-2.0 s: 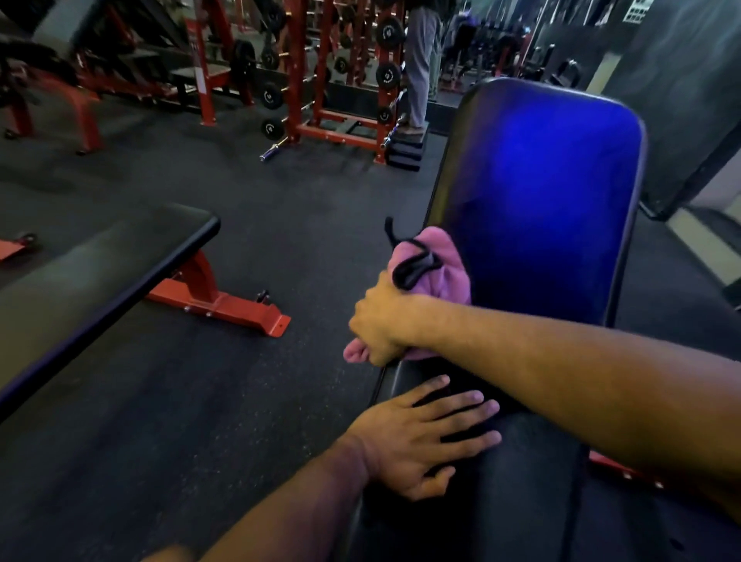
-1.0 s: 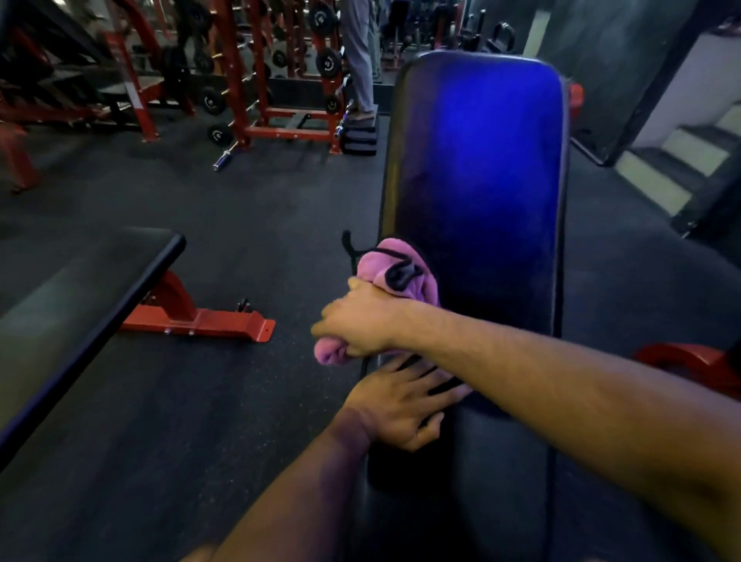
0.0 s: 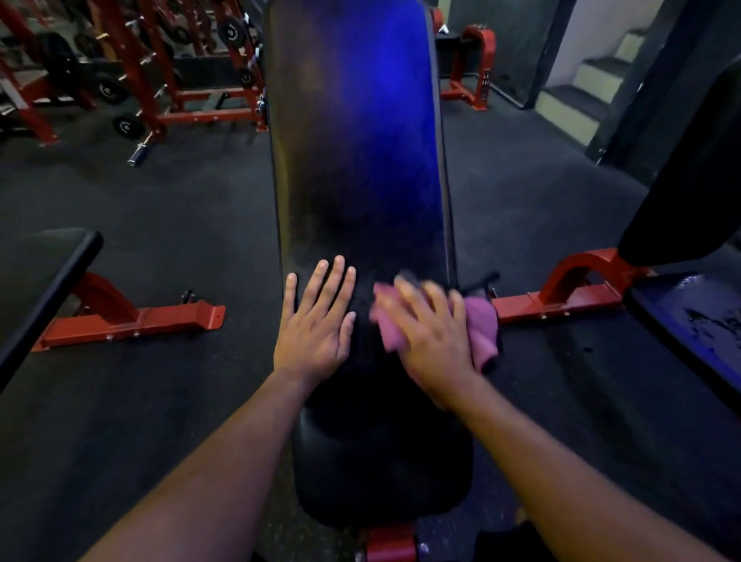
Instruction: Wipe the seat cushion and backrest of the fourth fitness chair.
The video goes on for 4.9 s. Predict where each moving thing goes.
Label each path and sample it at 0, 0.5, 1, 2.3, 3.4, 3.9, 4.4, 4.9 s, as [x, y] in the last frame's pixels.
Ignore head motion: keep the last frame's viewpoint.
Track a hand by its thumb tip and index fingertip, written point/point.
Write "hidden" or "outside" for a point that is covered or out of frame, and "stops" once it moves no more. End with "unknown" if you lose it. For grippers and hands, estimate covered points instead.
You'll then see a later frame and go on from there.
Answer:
pink cleaning cloth: [440, 324] [440, 379] [469, 383] [462, 382] [467, 389] [376, 247] [331, 278] [345, 301]
left hand: [348, 312]/[345, 269] [347, 312]/[345, 269] [351, 323]/[341, 279] [365, 360]/[355, 319] [361, 418]/[351, 374] [360, 417]/[352, 369] [360, 422]/[364, 372] [368, 420]/[365, 370]
right hand: [398, 326]/[384, 289] [396, 374]/[387, 339] [436, 370]/[423, 332] [458, 351]/[456, 337] [456, 360]/[455, 333] [320, 292]/[314, 244] [323, 327]/[284, 307] [355, 332]/[313, 324]

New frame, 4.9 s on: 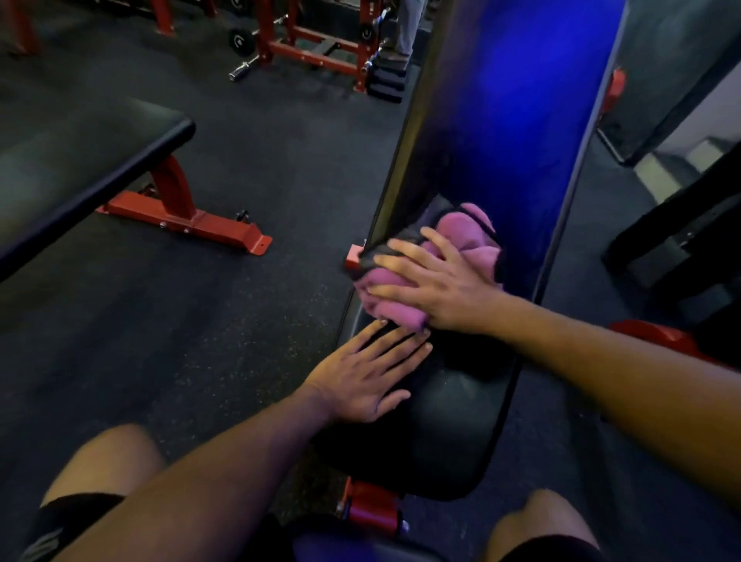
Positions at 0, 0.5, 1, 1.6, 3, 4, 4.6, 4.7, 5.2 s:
pink cleaning cloth: [428, 262] [436, 225] [421, 105] [393, 176] [419, 335] [518, 446] [500, 378] [485, 429] [485, 392]
left hand: [405, 384]/[421, 335] [403, 387]/[423, 338] [406, 373]/[433, 331] [409, 370]/[435, 332] [434, 203]/[461, 176] [408, 309]/[413, 263] [399, 347]/[400, 304] stops
right hand: [425, 296]/[389, 272] [417, 251]/[381, 238] [363, 179]/[381, 167] [332, 255]/[349, 236] [368, 343]/[357, 312] [462, 424]/[472, 383] [449, 362]/[455, 329] [437, 408]/[435, 375] [433, 394]/[430, 358]

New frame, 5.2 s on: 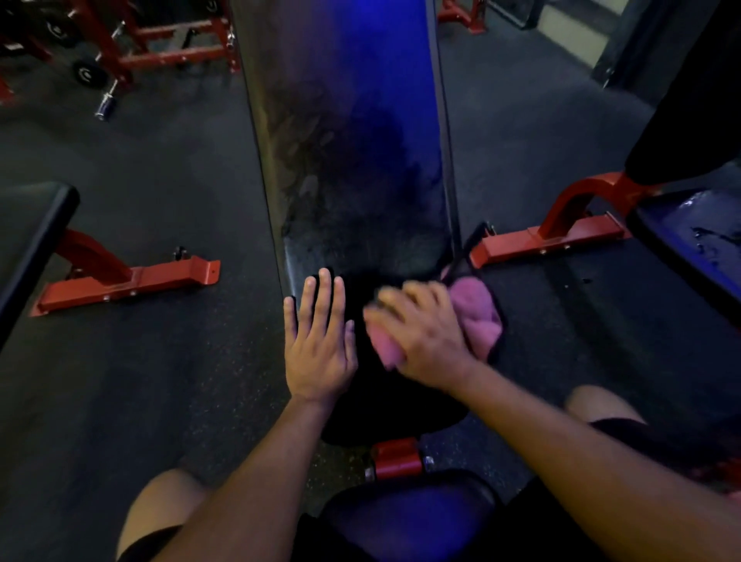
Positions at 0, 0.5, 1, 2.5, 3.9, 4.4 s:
pink cleaning cloth: [440, 321] [461, 371] [486, 422] [488, 294] [462, 299] [466, 388]
left hand: [346, 320]/[329, 279] [354, 357]/[333, 318] [354, 358]/[331, 321] [384, 325]/[362, 280] stops
right hand: [396, 345]/[379, 314] [413, 352]/[417, 318] [430, 425]/[408, 401] [496, 245]/[501, 228] [454, 261]/[459, 234] [476, 321]/[466, 314]

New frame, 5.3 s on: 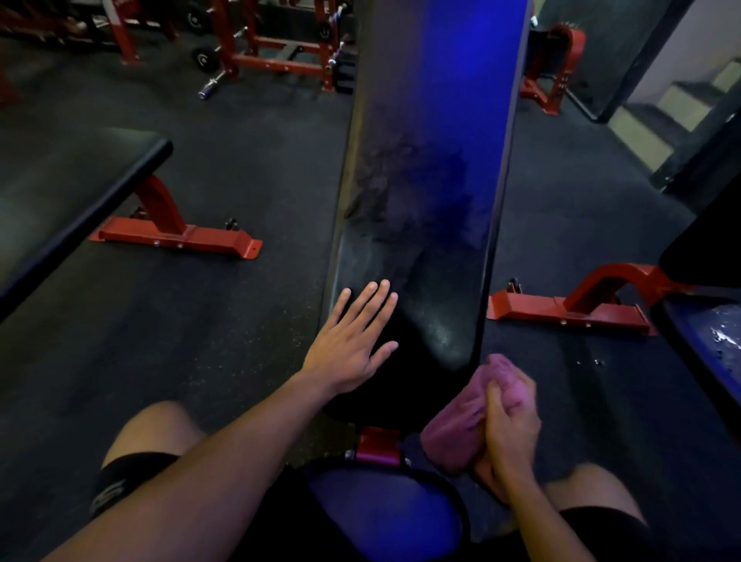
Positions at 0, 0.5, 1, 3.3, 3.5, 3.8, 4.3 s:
pink cleaning cloth: [475, 417] [412, 184] [341, 207] hidden [396, 338] [403, 336] [414, 331]
left hand: [391, 340]/[389, 293] [399, 363]/[416, 327] [400, 363]/[413, 329] [392, 222]/[408, 192] stops
right hand: [489, 382]/[496, 364] [373, 202]/[340, 161] [303, 274]/[312, 262] unknown

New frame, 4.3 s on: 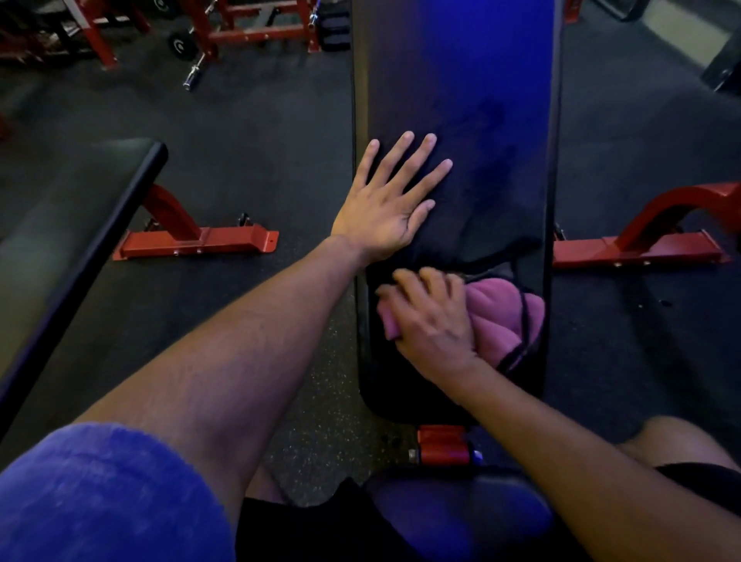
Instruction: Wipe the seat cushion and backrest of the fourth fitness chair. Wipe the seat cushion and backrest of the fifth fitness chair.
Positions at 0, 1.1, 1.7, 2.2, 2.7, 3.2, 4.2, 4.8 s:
pink cleaning cloth: [469, 319] [502, 383] [532, 281] [469, 275] [589, 292] outside outside outside
left hand: [427, 197]/[439, 155] [426, 199]/[438, 160] [422, 171]/[437, 126] [421, 173]/[439, 131] [459, 175]/[461, 126] [716, 118]/[697, 49] outside outside
right hand: [391, 331]/[381, 300] [441, 426]/[433, 420] [489, 239]/[491, 213] [418, 272]/[408, 242] [601, 236]/[597, 202] outside outside outside

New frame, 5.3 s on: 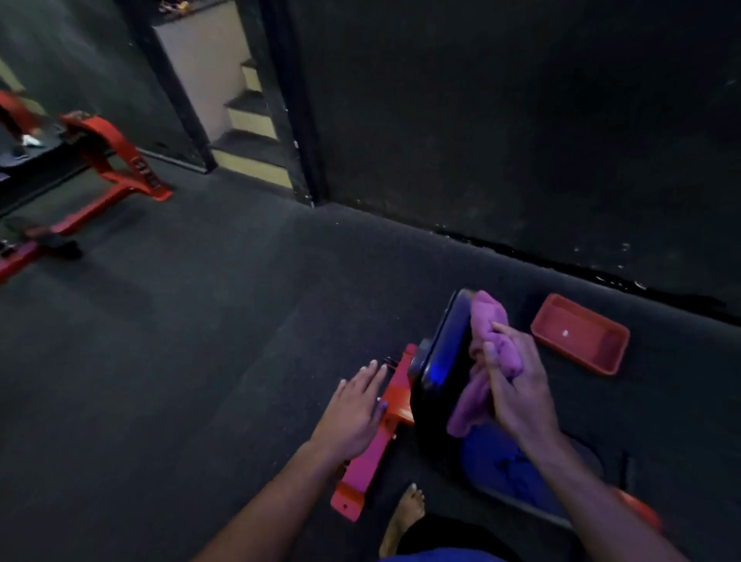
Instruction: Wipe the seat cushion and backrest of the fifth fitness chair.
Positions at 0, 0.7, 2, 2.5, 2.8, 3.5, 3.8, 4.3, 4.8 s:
pink cleaning cloth: [486, 362] [451, 371] [454, 368] [484, 321] [481, 346] [366, 404] [391, 392] [403, 393] [390, 402]
left hand: [383, 399]/[383, 363] [427, 371]/[434, 357] [428, 364]/[435, 349] [427, 368]/[440, 345] [422, 350]/[438, 336] [421, 341]/[439, 371] [433, 342]/[438, 378] [434, 337]/[439, 374] [424, 350]/[433, 393]
right hand: [489, 345]/[485, 334] [424, 360]/[446, 322] [438, 374]/[454, 330] [442, 308]/[443, 299] [435, 340]/[453, 304] [418, 416]/[432, 416] [421, 408]/[435, 417] [436, 385]/[439, 397] [442, 432]/[431, 429]

